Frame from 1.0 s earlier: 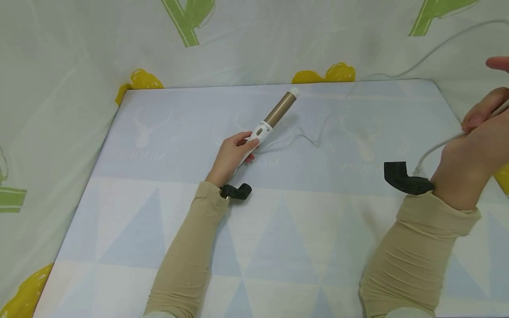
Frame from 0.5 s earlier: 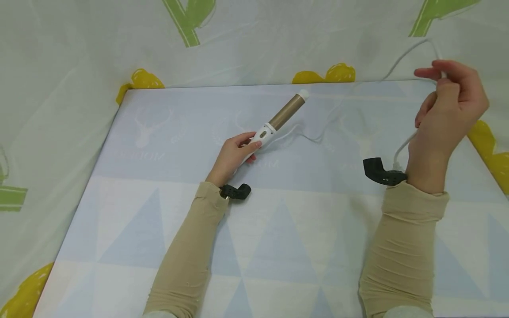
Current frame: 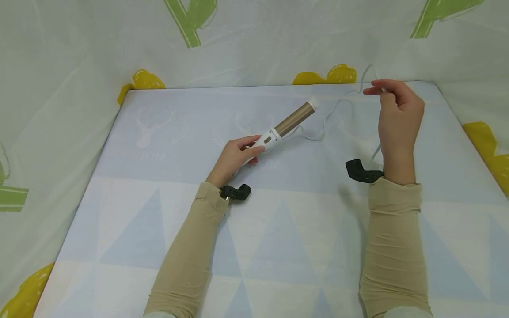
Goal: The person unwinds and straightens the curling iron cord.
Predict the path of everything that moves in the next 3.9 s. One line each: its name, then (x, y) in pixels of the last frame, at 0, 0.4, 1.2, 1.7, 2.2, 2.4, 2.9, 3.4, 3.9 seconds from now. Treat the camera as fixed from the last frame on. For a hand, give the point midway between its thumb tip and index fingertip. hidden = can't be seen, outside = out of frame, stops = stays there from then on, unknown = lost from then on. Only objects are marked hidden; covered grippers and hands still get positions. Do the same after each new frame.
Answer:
white and gold curling iron: (274, 134) (281, 142) (286, 151) (287, 147) (288, 150) (287, 148) (283, 145) (288, 151) (295, 159)
white power cord with plug: (360, 89) (349, 93) (323, 93) (316, 91) (337, 99) (348, 100) (355, 97) (351, 100) (339, 92)
left hand: (262, 143) (266, 148) (269, 156) (270, 148) (269, 148) (267, 147) (263, 145) (268, 150) (274, 160)
right hand: (383, 86) (365, 92) (300, 118) (284, 137) (299, 131) (313, 123) (316, 125) (318, 146) (323, 133)

